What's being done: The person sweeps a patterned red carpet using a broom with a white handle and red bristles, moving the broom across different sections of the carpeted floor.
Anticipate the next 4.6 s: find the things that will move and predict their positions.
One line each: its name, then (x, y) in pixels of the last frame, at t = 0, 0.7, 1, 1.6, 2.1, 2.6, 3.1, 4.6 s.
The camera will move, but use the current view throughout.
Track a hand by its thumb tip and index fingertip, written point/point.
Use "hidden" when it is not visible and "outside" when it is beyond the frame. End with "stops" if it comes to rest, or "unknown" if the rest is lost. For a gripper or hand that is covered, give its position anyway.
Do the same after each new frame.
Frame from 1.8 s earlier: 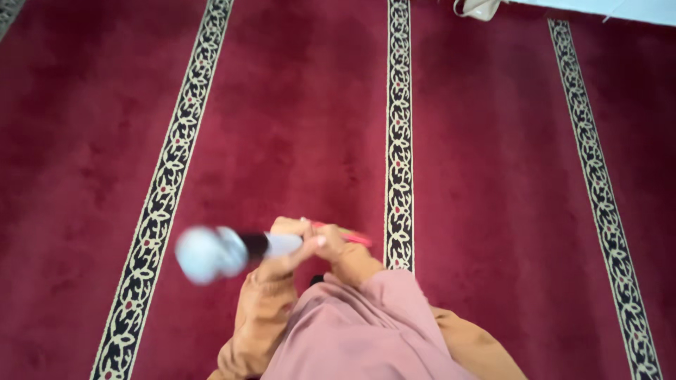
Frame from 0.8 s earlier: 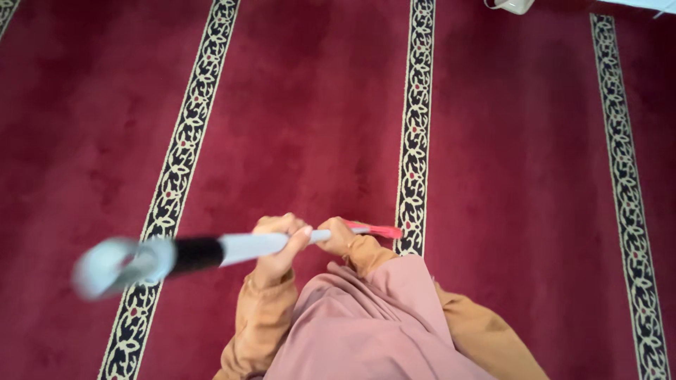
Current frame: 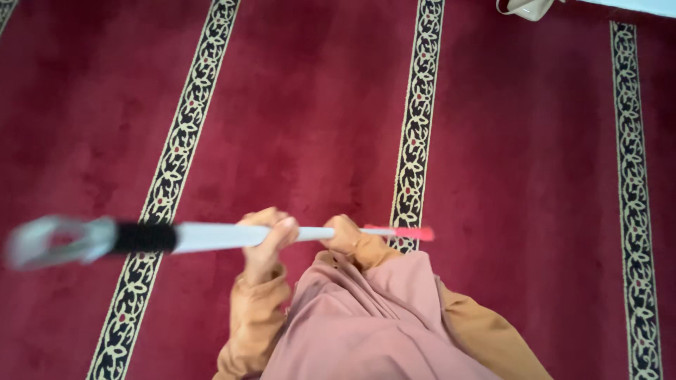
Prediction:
white-handled broom with red head: (316, 233) (347, 186) (316, 125) (309, 65) (303, 43) outside outside outside
left hand: (292, 219)/(276, 240) (337, 166)/(343, 163) (331, 97)/(313, 110) (289, 12)/(279, 24) outside outside outside outside
right hand: (321, 238)/(328, 236) (343, 198)/(349, 197) (302, 145)/(314, 147) (316, 102)/(322, 102) (307, 78)/(309, 80) (270, 34)/(281, 36) (296, 20)/(301, 18) outside

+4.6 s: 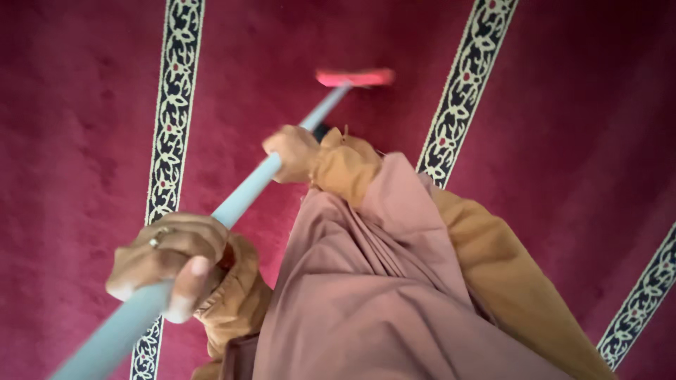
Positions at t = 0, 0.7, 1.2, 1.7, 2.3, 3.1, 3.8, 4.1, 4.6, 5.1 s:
white-handled broom with red head: (258, 179) outside outside outside outside outside outside outside outside outside
left hand: (182, 240)/(167, 255) outside outside outside outside outside outside outside outside outside
right hand: (269, 164)/(280, 162) (185, 32)/(195, 33) outside outside outside outside outside outside outside outside

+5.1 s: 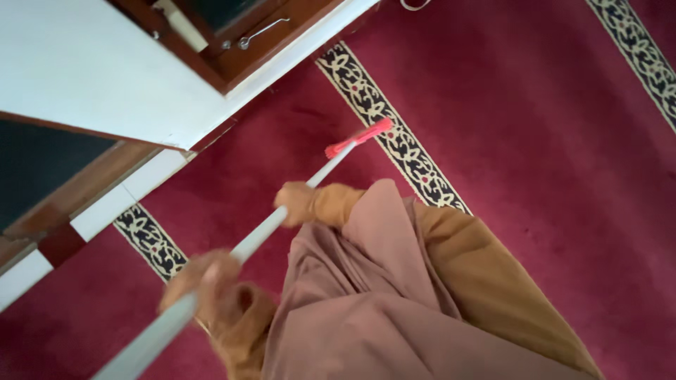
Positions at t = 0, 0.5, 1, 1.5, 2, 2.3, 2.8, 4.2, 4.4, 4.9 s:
white-handled broom with red head: (266, 227) (252, 177) (245, 107) (273, 51) outside outside outside outside outside outside
left hand: (199, 277)/(202, 277) (228, 177)/(220, 170) (257, 84)/(244, 80) outside outside outside outside outside outside outside
right hand: (278, 222)/(285, 218) (265, 191)/(269, 186) (249, 138)/(256, 134) (280, 94)/(289, 89) (322, 29)/(329, 26) (273, 12)/(278, 5) outside outside outside outside

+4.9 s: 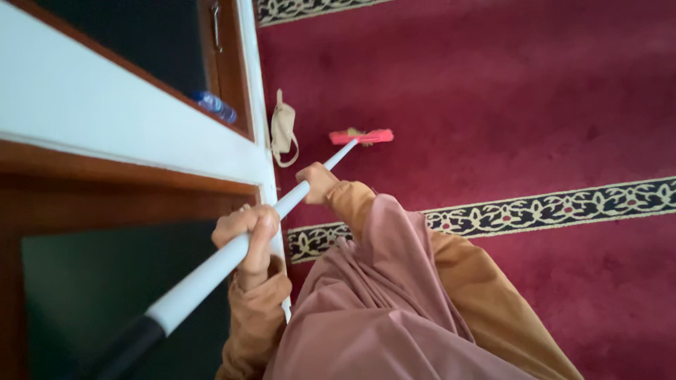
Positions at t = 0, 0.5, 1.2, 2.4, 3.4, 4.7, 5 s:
white-handled broom with red head: (293, 197) (370, 216) (313, 109) (377, 195) (438, 275) (509, 189) (533, 160)
left hand: (277, 248)/(270, 227) (360, 193)/(350, 197) (281, 55)/(269, 52) (385, 173)/(396, 162) (480, 315)/(487, 320) (572, 189)/(543, 187) (618, 151)/(583, 149)
right hand: (301, 189)/(304, 187) (369, 229)/(372, 233) (322, 114)/(321, 126) (376, 217)/(378, 219) (412, 247)/(412, 255) (472, 169)/(476, 175) (488, 151)/(495, 156)

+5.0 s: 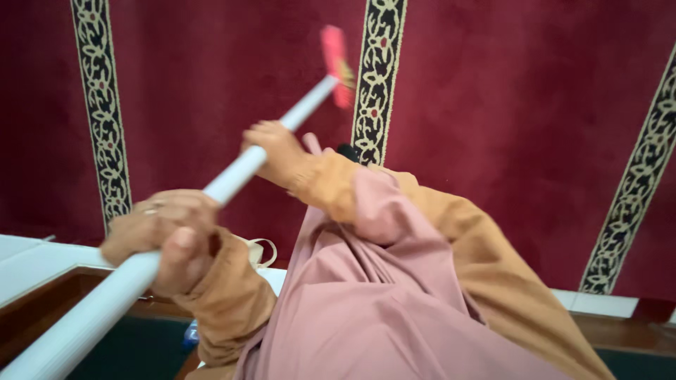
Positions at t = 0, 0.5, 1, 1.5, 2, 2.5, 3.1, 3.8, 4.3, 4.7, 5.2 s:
white-handled broom with red head: (240, 172) (233, 139) (320, 107) outside outside outside outside outside outside outside outside
left hand: (185, 221)/(183, 244) (201, 160)/(198, 184) (267, 106)/(268, 110) outside outside outside outside outside outside outside outside
right hand: (248, 154)/(253, 153) (241, 130)/(246, 128) (338, 118)/(341, 112) (257, 36)/(263, 31) (359, 30)/(360, 28) outside outside outside outside outside outside

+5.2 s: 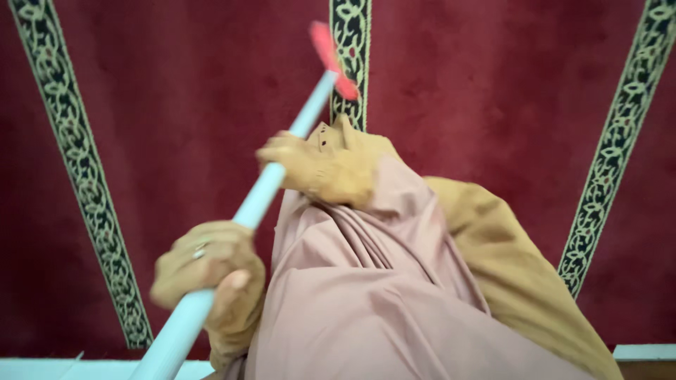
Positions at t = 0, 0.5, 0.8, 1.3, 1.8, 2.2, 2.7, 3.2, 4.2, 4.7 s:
white-handled broom with red head: (264, 190) (288, 100) (203, 46) (195, 9) outside outside outside outside outside outside
left hand: (239, 252)/(225, 279) (256, 95)/(263, 105) outside/(119, 47) outside outside outside outside outside outside outside
right hand: (277, 178)/(279, 175) (294, 105)/(298, 101) (221, 70)/(226, 64) (221, 47)/(223, 40) outside outside outside outside outside outside

